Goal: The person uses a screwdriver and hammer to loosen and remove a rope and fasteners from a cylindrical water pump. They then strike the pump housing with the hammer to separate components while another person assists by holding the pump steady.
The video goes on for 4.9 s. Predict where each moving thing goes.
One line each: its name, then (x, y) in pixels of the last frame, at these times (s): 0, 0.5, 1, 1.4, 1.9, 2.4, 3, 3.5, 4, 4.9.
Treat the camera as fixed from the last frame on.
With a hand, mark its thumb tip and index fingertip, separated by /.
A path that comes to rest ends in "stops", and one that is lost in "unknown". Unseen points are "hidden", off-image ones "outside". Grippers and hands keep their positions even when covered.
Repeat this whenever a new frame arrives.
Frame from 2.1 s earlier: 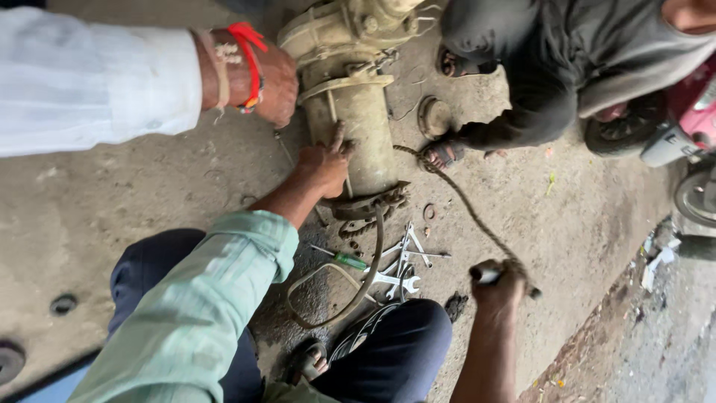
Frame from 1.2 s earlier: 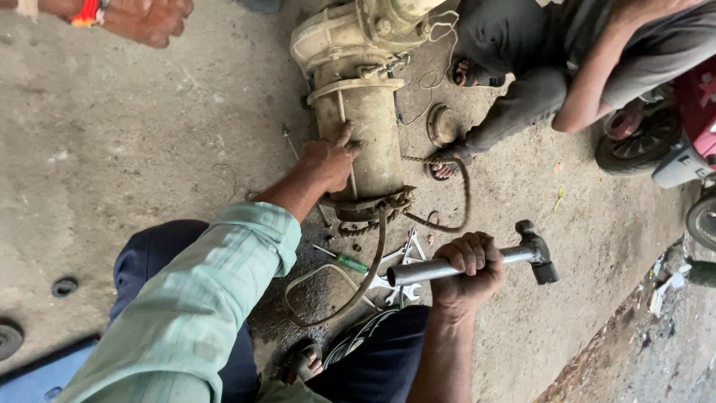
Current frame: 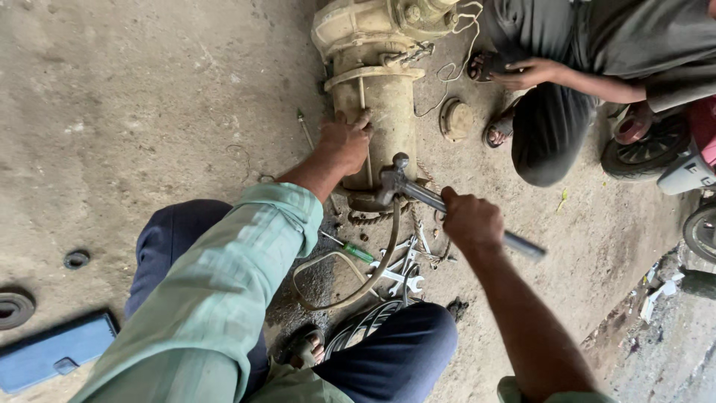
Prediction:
ball-peen hammer: (450, 208) (448, 213) (445, 199) (537, 120) (529, 107) (536, 75) (539, 99) (519, 100) (439, 225) (431, 363)
left hand: (354, 154)/(372, 123) (356, 150)/(374, 126) (352, 150)/(370, 125) (353, 150)/(371, 125) (349, 153)/(369, 128) (350, 150)/(370, 123) (355, 147)/(370, 124) (349, 150)/(367, 126) (348, 143)/(367, 126) (386, 133)/(388, 92)
right hand: (453, 203)/(454, 201) (458, 195)/(466, 188) (457, 198)/(459, 197) (494, 144)/(504, 143) (503, 137)/(509, 134) (516, 115)/(521, 106) (501, 124)/(509, 122) (498, 138)/(505, 124) (433, 249)/(447, 248) (417, 362)/(413, 361)

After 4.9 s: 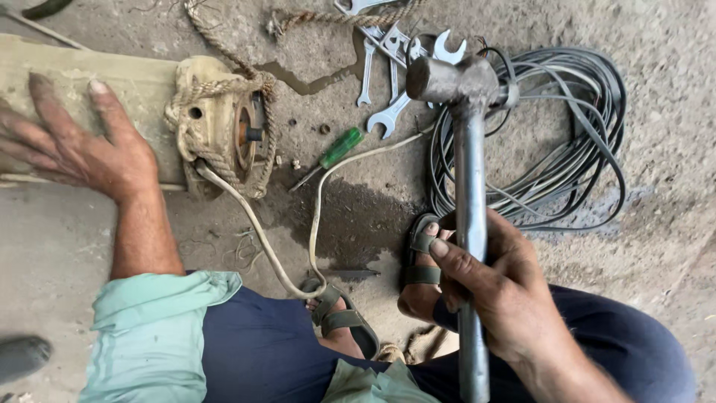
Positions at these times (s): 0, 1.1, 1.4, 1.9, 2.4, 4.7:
ball-peen hammer: (471, 207) (406, 401) outside outside outside hidden
left hand: (104, 87)/(27, 62) outside outside outside outside unknown
right hand: (434, 248)/(443, 233) outside outside outside outside outside

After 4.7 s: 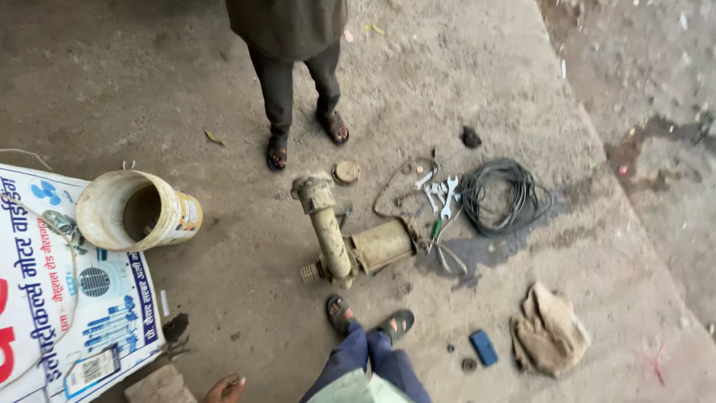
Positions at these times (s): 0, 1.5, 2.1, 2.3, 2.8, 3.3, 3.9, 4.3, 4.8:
ball-peen hammer: hidden (391, 363) (444, 364) (419, 342) (441, 367) (391, 330) (387, 328) (378, 329) (367, 333)
left hand: (258, 359)/(246, 367) (298, 283)/(292, 262) (282, 300)/(289, 260) (273, 294)/(277, 260) (276, 284)/(276, 253) (277, 281)/(273, 252) (275, 283)/(261, 262) (276, 283)/(271, 256) (281, 286)/(281, 255)
right hand: (454, 391)/(467, 397) (378, 355)/(379, 362) (425, 355)/(429, 363) (405, 328)/(408, 339) (421, 354)/(426, 364) (379, 332)/(384, 337) (376, 341)/(382, 342) (370, 334)/(375, 342) (350, 336)/(361, 340)

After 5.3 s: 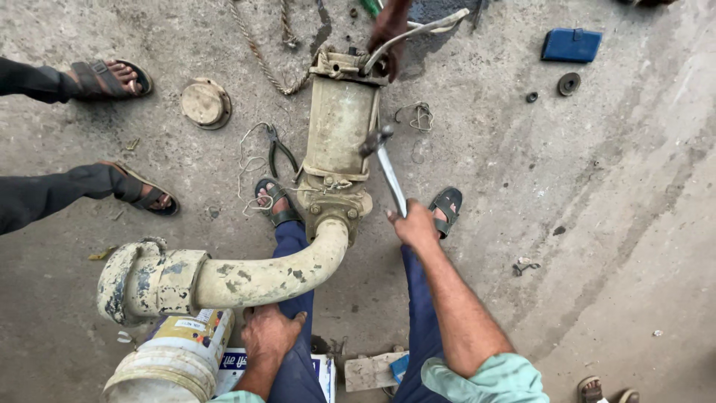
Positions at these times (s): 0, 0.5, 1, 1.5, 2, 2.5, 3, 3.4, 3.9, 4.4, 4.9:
ball-peen hammer: (392, 181) (386, 172) (407, 200) (387, 181) (410, 193) (385, 166) (360, 174) (359, 160) (362, 153) (368, 136) (358, 134)
left hand: (304, 317)/(270, 295) (302, 321)/(269, 299) (298, 319)/(264, 298) (303, 320)/(268, 295) (300, 320)/(266, 300) (303, 317)/(271, 298) (296, 301)/(269, 295) (320, 309)/(287, 300) (320, 300)/(298, 292) (315, 298)/(286, 286) (320, 299)/(295, 288)
right hand: (391, 209)/(407, 207) (393, 209)/(406, 196) (414, 228)/(421, 217) (397, 211)/(406, 198) (407, 210)/(418, 199) (388, 203)/(400, 188) (364, 200)/(373, 185) (377, 169)/(381, 158) (383, 172)/(384, 157) (382, 166)/(383, 152) (378, 166)/(379, 151)

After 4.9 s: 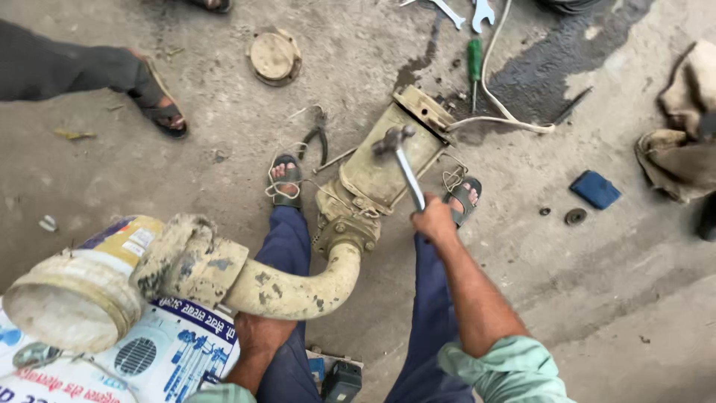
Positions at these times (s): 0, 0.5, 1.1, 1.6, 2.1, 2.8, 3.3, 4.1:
ball-peen hammer: (408, 176) (422, 174) (446, 146) (463, 145) (444, 143) (407, 194) (460, 257) (460, 286)
beige water pump with curved pipe: (351, 210) (351, 210) (351, 210) (351, 210) (351, 210) (351, 210) (351, 210) (340, 200)
left hand: (300, 307)/(280, 284) (303, 304)/(268, 264) (303, 303)/(269, 266) (303, 303)/(267, 264) (304, 306)/(267, 264) (299, 303)/(266, 260) (286, 311)/(259, 262) (195, 164)/(191, 154)
right hand: (411, 215)/(418, 201) (426, 212)/(431, 201) (431, 192)/(439, 181) (438, 190)/(448, 182) (423, 192)/(434, 184) (417, 225)/(423, 211) (426, 280)/(435, 285) (447, 277)/(451, 279)

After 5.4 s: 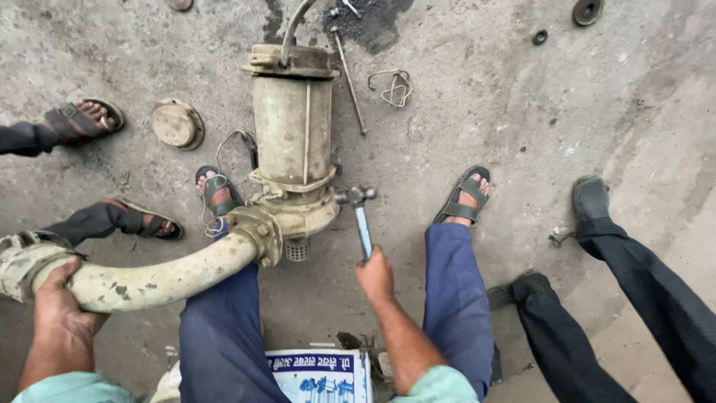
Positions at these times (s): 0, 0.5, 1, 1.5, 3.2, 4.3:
ball-peen hammer: (364, 232) (382, 210) (415, 190) (467, 172) (350, 234) (355, 223)
left hand: (74, 244)/(81, 236) (62, 224)/(75, 221) (58, 223)/(66, 223) (56, 225)/(62, 223) (57, 226)/(55, 230) (55, 228)/(42, 240)
right hand: (368, 238)/(384, 222) (381, 217)/(403, 206) (393, 210)/(407, 192) (412, 187)/(444, 178) (378, 243)/(390, 229) (368, 237)/(379, 223)

